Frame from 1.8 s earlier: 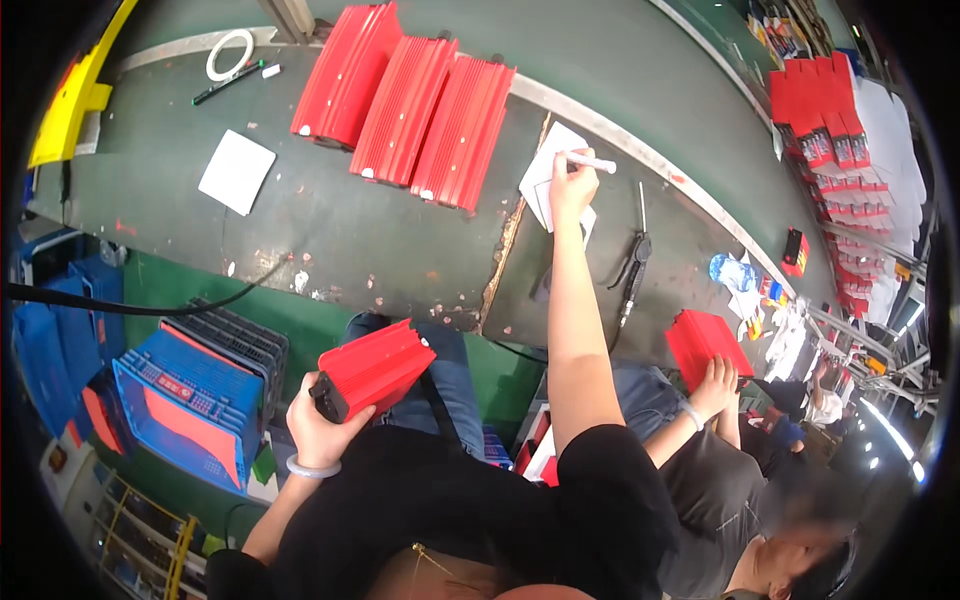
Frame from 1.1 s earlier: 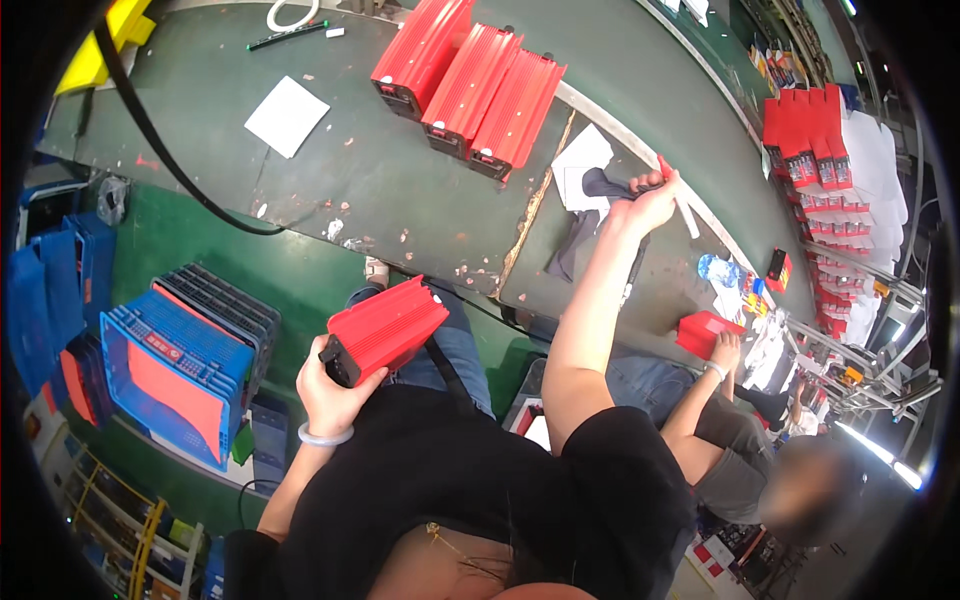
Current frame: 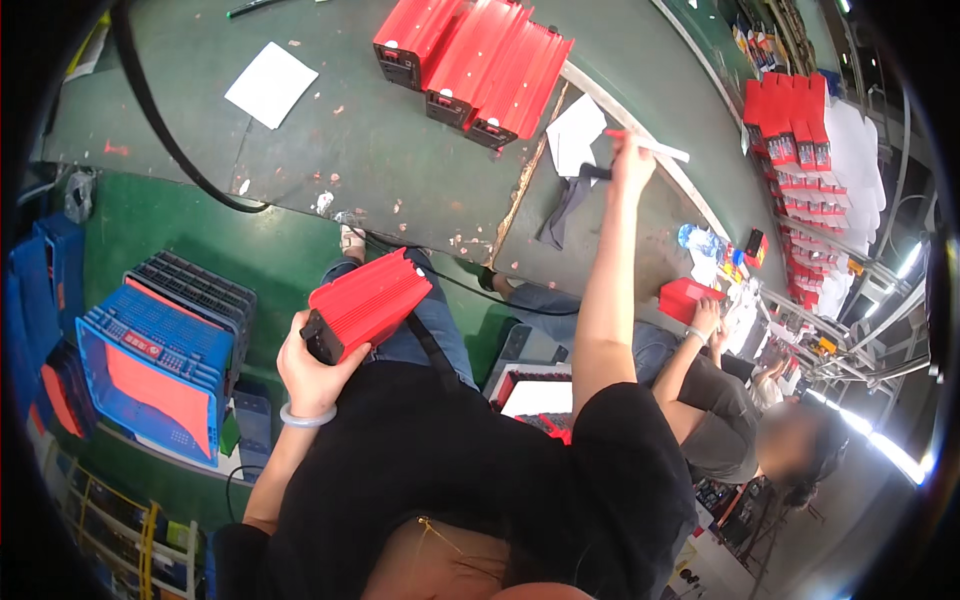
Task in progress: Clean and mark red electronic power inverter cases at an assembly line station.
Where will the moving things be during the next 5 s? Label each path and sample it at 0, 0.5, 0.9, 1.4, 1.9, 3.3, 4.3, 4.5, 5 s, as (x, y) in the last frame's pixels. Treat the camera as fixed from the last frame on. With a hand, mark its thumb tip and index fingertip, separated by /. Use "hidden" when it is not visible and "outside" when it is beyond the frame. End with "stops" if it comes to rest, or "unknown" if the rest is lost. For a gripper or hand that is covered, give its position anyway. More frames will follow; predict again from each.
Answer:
red power inverter case: (366, 306) (352, 311) (342, 315) (343, 316) (338, 309) stops
white marker with red tip: (651, 145) (489, 87) (525, 50) (521, 52) (517, 53) (497, 68) (510, 56) (508, 53) (439, 139)
left hand: (365, 344)/(323, 317) (354, 347)/(311, 324) (347, 351)/(306, 330) (348, 352)/(307, 330) (343, 344)/(303, 325) stops
right hand: (628, 132)/(621, 135) (429, 73)/(444, 65) (465, 46)/(473, 44) unknown

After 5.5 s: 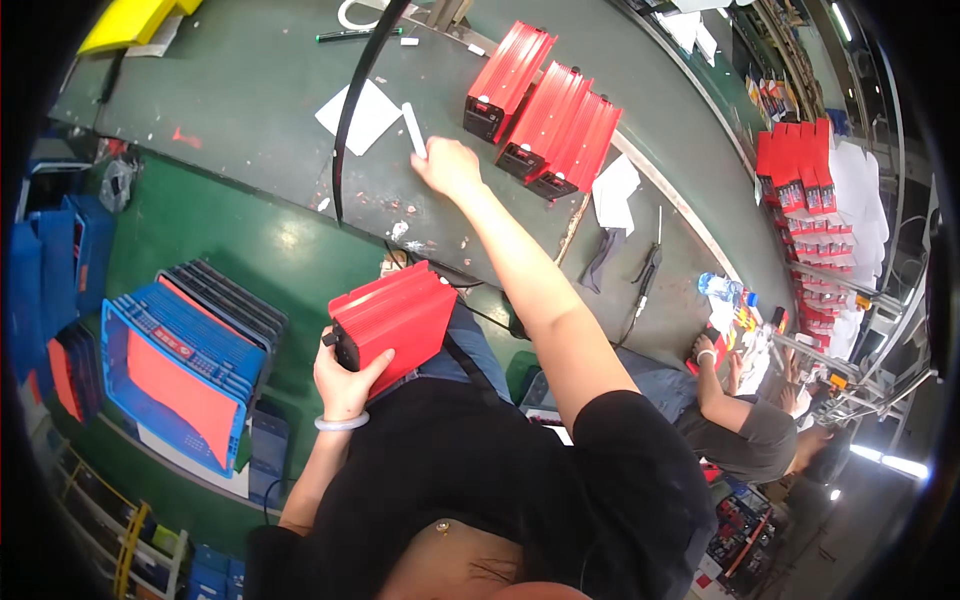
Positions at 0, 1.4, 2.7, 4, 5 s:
red power inverter case: (393, 325) (575, 267) (634, 324) (622, 207) (643, 242)
white marker with red tip: (414, 133) (455, 103) stops
dark gray wiping cloth: hidden hidden (660, 260) (684, 215) (607, 312)
left hand: (388, 352)/(354, 329) (518, 266)/(547, 226) (619, 337)/(608, 271) (587, 205)/(587, 194) (655, 246)/(628, 230)
right hand: (413, 159)/(432, 160) (617, 329)/(629, 289) (668, 281)/(660, 267) (682, 220)/(685, 214) (676, 275)/(639, 247)

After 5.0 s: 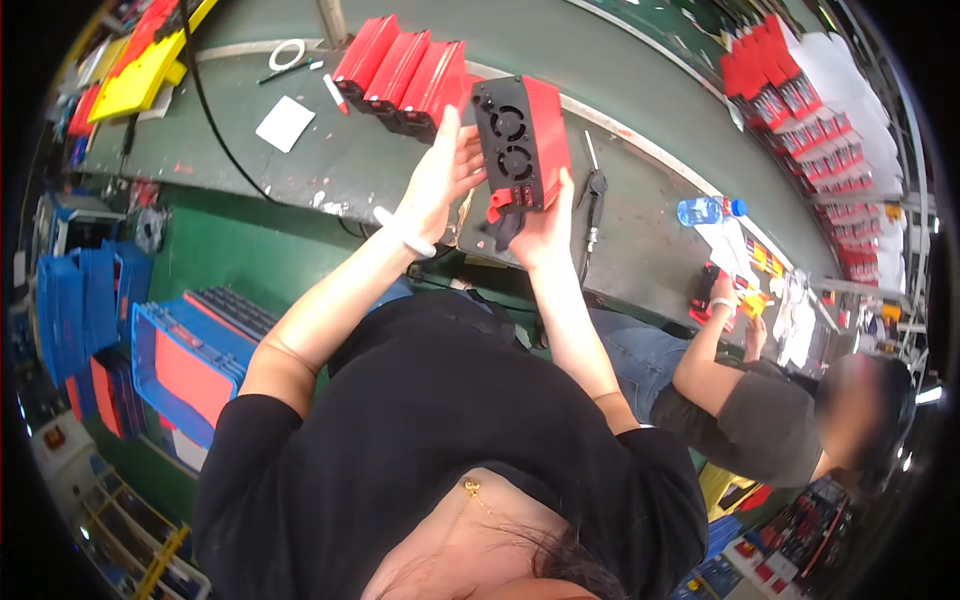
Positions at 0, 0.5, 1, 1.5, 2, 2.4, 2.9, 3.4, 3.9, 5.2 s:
red power inverter case: (519, 144) (508, 179) (543, 197) (491, 156) (459, 231) (461, 240) (468, 262) (472, 270) (472, 256) (460, 253)
dark gray wiping cloth: (506, 228) (466, 256) (492, 263) (522, 271) (543, 269) (549, 284) (515, 275) (516, 283) (518, 275) (553, 237)
left hand: (451, 110)/(484, 131) (491, 196)/(492, 156) (512, 247)/(493, 175) (457, 176)/(462, 122) (416, 254)/(440, 196) (418, 271)/(444, 210) (429, 292)/(458, 233) (427, 299)/(463, 243) (433, 287)/(464, 229) (423, 282)/(451, 228)
right hand: (573, 168)/(523, 153) (548, 219)/(510, 193) (549, 253)/(516, 203) (540, 272)/(538, 240) (556, 267)/(555, 249) (549, 286)/(554, 270) (513, 305)/(515, 267) (529, 323)/(520, 280) (540, 307)/(521, 262) (533, 267)/(539, 238)

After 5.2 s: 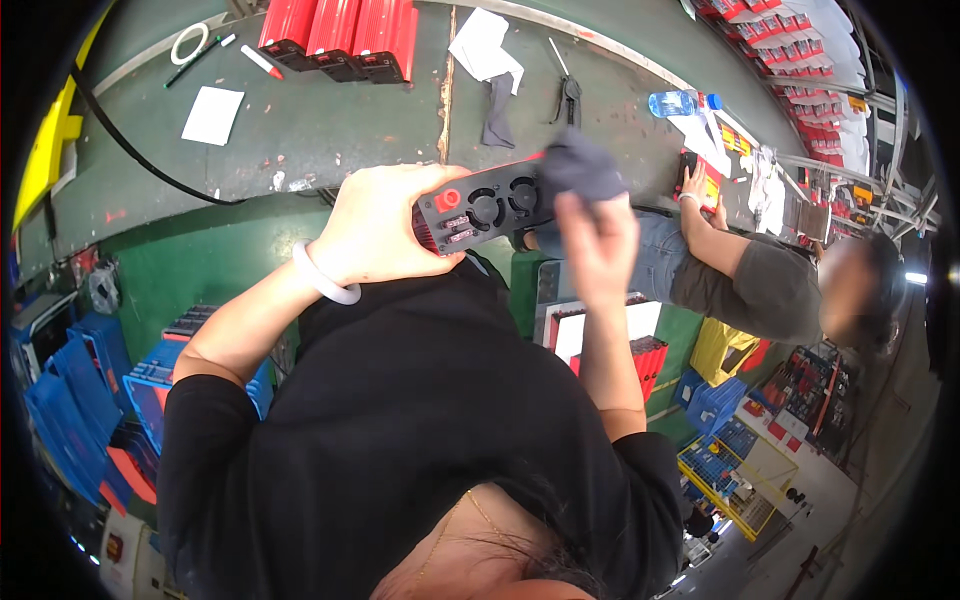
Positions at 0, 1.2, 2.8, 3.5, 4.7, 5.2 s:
red power inverter case: (487, 206) (463, 190) (591, 121) (633, 131) stops
red power inverter case: (386, 37) (386, 37) (386, 37) (386, 37) (447, 155) (378, 185)
dark gray wiping cloth: (579, 169) (506, 140) (629, 179) (640, 168) hidden hidden
left hand: (453, 246)/(469, 180) (439, 228)/(452, 166) (574, 124)/(548, 100) (622, 153)/(605, 146) (401, 166)/(406, 121) (364, 210)/(336, 158)
right hand: (564, 203)/(564, 173) (524, 166)/(520, 138) (649, 175)/(631, 168) (665, 159)/(645, 153) (476, 117)/(460, 126) (531, 116)/(549, 107)

